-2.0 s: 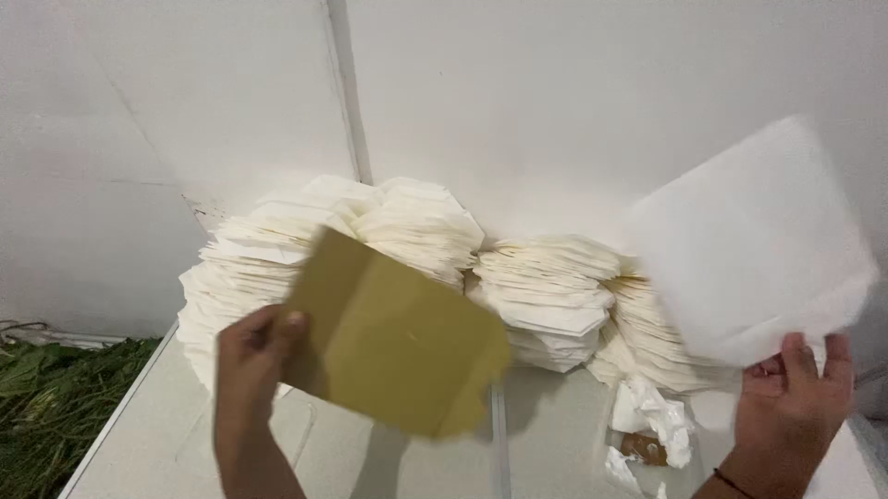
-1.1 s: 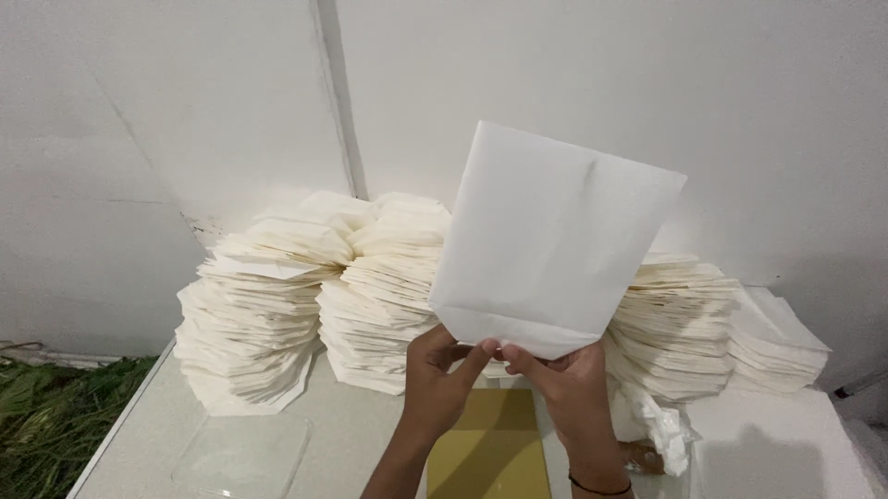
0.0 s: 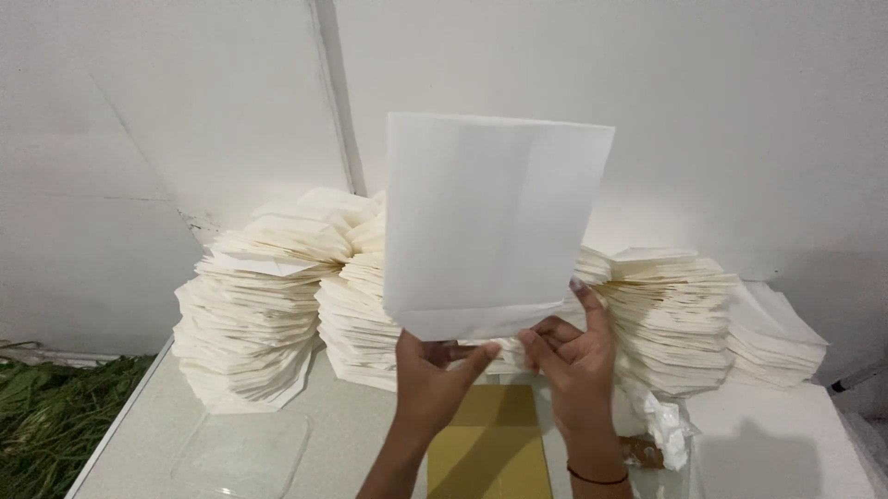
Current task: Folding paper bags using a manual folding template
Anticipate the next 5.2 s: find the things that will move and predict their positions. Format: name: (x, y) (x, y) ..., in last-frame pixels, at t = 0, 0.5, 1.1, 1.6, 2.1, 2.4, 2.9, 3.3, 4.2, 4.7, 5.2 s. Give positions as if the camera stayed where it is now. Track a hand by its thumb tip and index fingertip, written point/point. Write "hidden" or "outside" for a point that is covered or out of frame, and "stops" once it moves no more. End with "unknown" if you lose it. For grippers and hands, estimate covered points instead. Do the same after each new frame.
white paper bag: (491, 229) (485, 232) (500, 225) (484, 237) (480, 237) (486, 237) (495, 242) (523, 264) (520, 361) (502, 405) (498, 404)
left hand: (495, 348)/(458, 305) (497, 337)/(465, 306) (484, 343)/(441, 298) (486, 335)/(460, 317) (497, 340)/(480, 313) (493, 343)/(461, 307) (493, 341)/(476, 332) (508, 363)/(492, 352) (450, 338)/(452, 344) (494, 370)/(496, 373) (466, 359)/(470, 361)
right hand: (526, 334)/(570, 283) (519, 330)/(561, 283) (532, 327)/(566, 292) (502, 331)/(523, 294) (518, 327)/(532, 293) (512, 328)/(539, 294) (518, 322)/(525, 292) (580, 301)/(590, 304) (677, 323)/(761, 319) (505, 370)/(537, 318) (533, 360)/(583, 301)

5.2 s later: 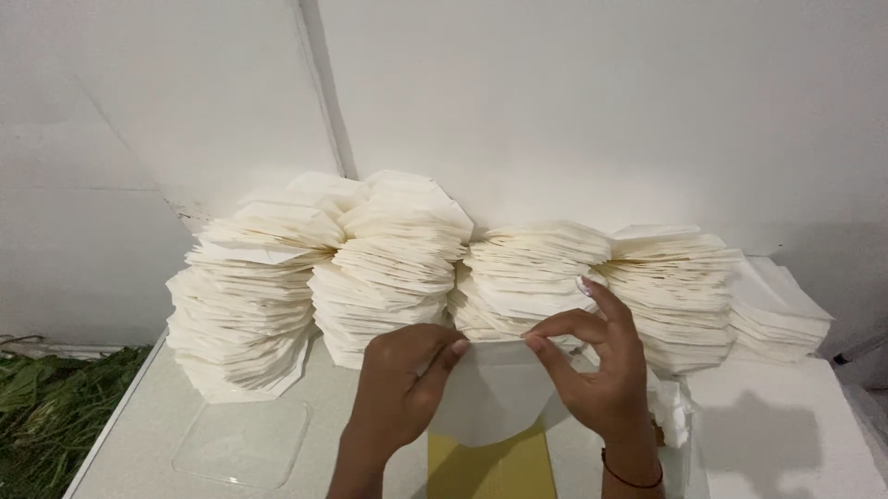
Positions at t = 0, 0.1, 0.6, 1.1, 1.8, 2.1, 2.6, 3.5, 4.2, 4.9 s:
white paper bag: (494, 388) (492, 390) (487, 387) (496, 392) (495, 391) (493, 395) (492, 390) (484, 383) (479, 380) (429, 356)
left hand: (460, 344)/(465, 345) (462, 345)/(464, 345) (441, 332)/(449, 342) (474, 349)/(469, 326) (474, 348)/(476, 353) (483, 351)/(481, 349) (456, 342)/(457, 348) (461, 342)/(465, 348) (445, 333)/(451, 337) (371, 315)/(380, 320)
right hand: (529, 342)/(580, 280) (530, 342)/(578, 282) (539, 338)/(589, 284) (515, 346)/(526, 340) (503, 348)/(537, 298) (495, 350)/(524, 307) (513, 343)/(541, 299) (495, 351)/(536, 286) (494, 345)/(520, 309) (536, 321)/(574, 277)

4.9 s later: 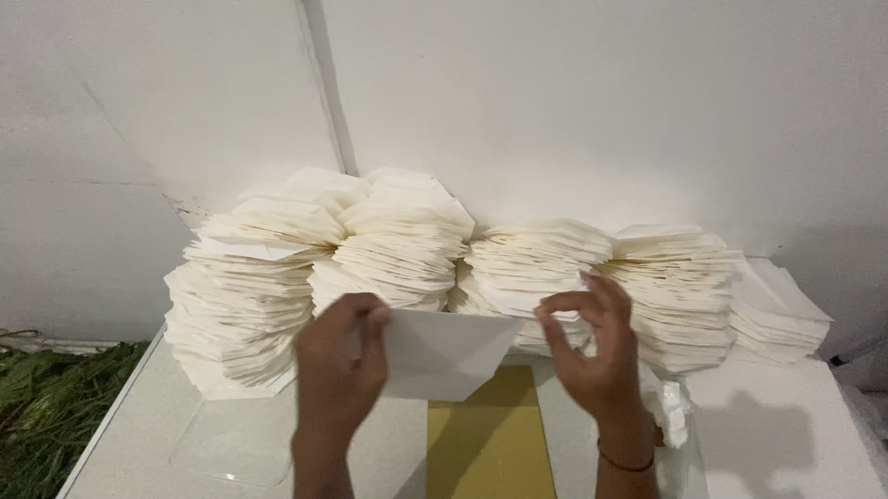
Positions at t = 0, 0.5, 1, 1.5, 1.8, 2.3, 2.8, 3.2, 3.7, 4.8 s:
white paper bag: (434, 352) (490, 385) (435, 344) (502, 389) (503, 378) (503, 377) (503, 380) (506, 378) (499, 368) (498, 361)
left hand: (376, 310)/(385, 315) (465, 337)/(468, 339) (367, 303)/(372, 306) (497, 335)/(499, 335) (474, 330)/(476, 323) (485, 331)/(487, 310) (488, 333)/(494, 305) (470, 328)/(467, 301) (472, 323)/(480, 307) (481, 334)/(482, 323)
right hand: (542, 318)/(582, 275) (500, 336)/(535, 297) (585, 303)/(636, 261) (516, 343)/(555, 287) (533, 326)/(580, 295) (521, 333)/(525, 327) (514, 334)/(557, 283) (542, 325)/(567, 299) (514, 332)/(553, 285) (517, 335)/(566, 288)

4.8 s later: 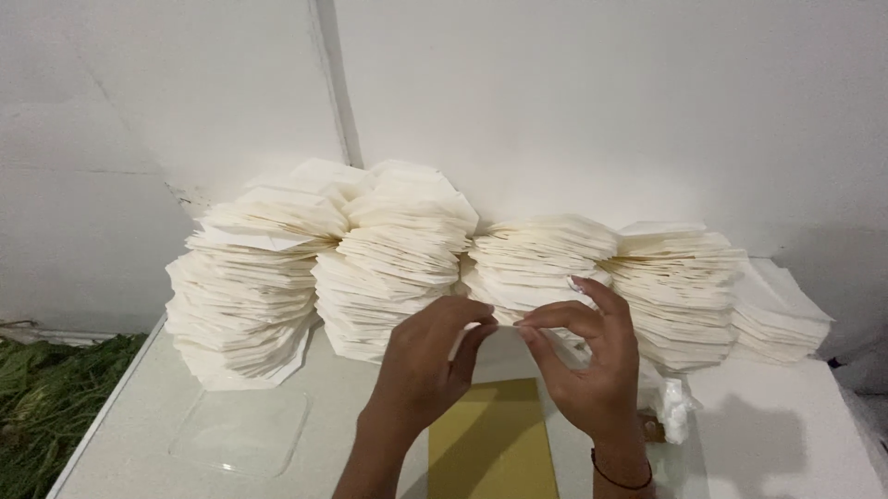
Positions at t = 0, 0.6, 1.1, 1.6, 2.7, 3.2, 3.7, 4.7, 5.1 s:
white paper bag: (502, 353) (514, 358) (557, 343) (584, 249) (500, 198) (540, 335) (502, 376) (484, 360) (489, 380)
left hand: (486, 326)/(487, 316) (492, 325)/(491, 311) (454, 314)/(457, 296) (503, 372)/(493, 306) (501, 324)/(493, 317) (471, 321)/(470, 318) (489, 335)/(493, 338) (451, 320)/(458, 313) (476, 328)/(477, 337)
right hand: (521, 328)/(573, 281) (540, 319)/(594, 278) (649, 298)/(718, 282) (661, 293)/(692, 288) (565, 300)/(604, 259) (682, 315)/(773, 327) (511, 340)/(554, 292) (514, 329)/(565, 288) (497, 339)/(535, 290)

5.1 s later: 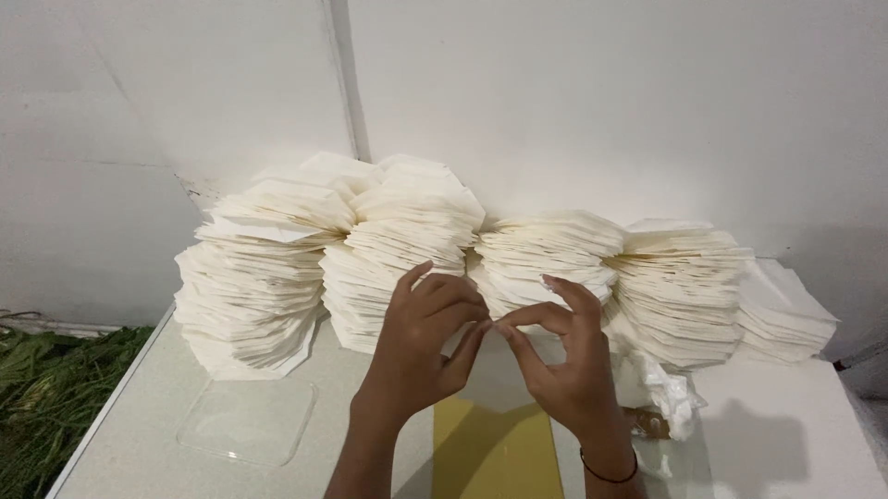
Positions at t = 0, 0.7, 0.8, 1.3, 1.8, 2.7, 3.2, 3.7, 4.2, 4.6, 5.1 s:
white paper bag: (495, 370) (458, 329) (489, 336) (513, 353) (514, 359) (510, 356) (513, 353) (511, 352) (541, 341) (558, 333) (557, 251)
left hand: (482, 319)/(484, 328) (415, 288)/(419, 291) (449, 301)/(453, 303) (485, 311)/(483, 317) (487, 313)/(490, 317) (469, 311)/(472, 316) (487, 313)/(489, 315) (495, 315)/(496, 320) (467, 303)/(469, 309) (443, 293)/(444, 301) (491, 328)/(490, 294)
right hand: (503, 330)/(541, 282) (599, 292)/(645, 263) (552, 317)/(583, 283) (544, 320)/(589, 279) (547, 314)/(595, 272) (546, 311)/(589, 263) (541, 317)/(587, 288) (521, 322)/(558, 288) (617, 297)/(690, 284) (664, 291)/(740, 287) (645, 275)/(666, 278)

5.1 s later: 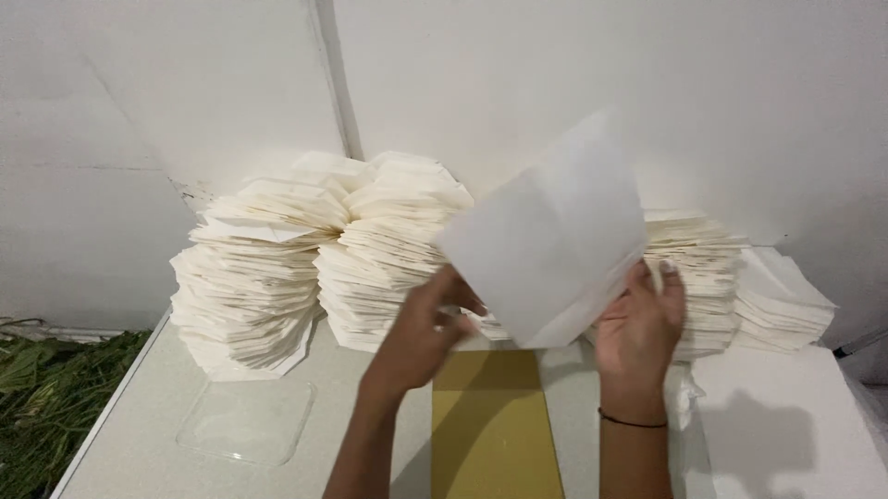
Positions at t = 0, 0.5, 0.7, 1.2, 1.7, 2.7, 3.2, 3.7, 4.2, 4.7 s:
white paper bag: (551, 243) (533, 213) (494, 253) (513, 318) (496, 300) (497, 294) (500, 296) (493, 296) (497, 308) (507, 320)
left hand: (481, 321)/(483, 288) (513, 334)/(517, 297) (499, 344)/(500, 332) (497, 371)/(498, 382) (486, 364)/(491, 384) (481, 366)/(475, 350) (475, 364)/(470, 355) (488, 374)/(474, 354) (491, 374)/(478, 342) (490, 388)/(483, 351)
right hand: (639, 264)/(660, 267) (590, 282)/(621, 281) (557, 310)/(590, 303) (493, 377)/(526, 333) (524, 356)/(555, 334) (528, 358)/(553, 334) (531, 356)/(556, 336) (509, 374)/(536, 340) (520, 368)/(546, 339) (561, 347)/(587, 335)

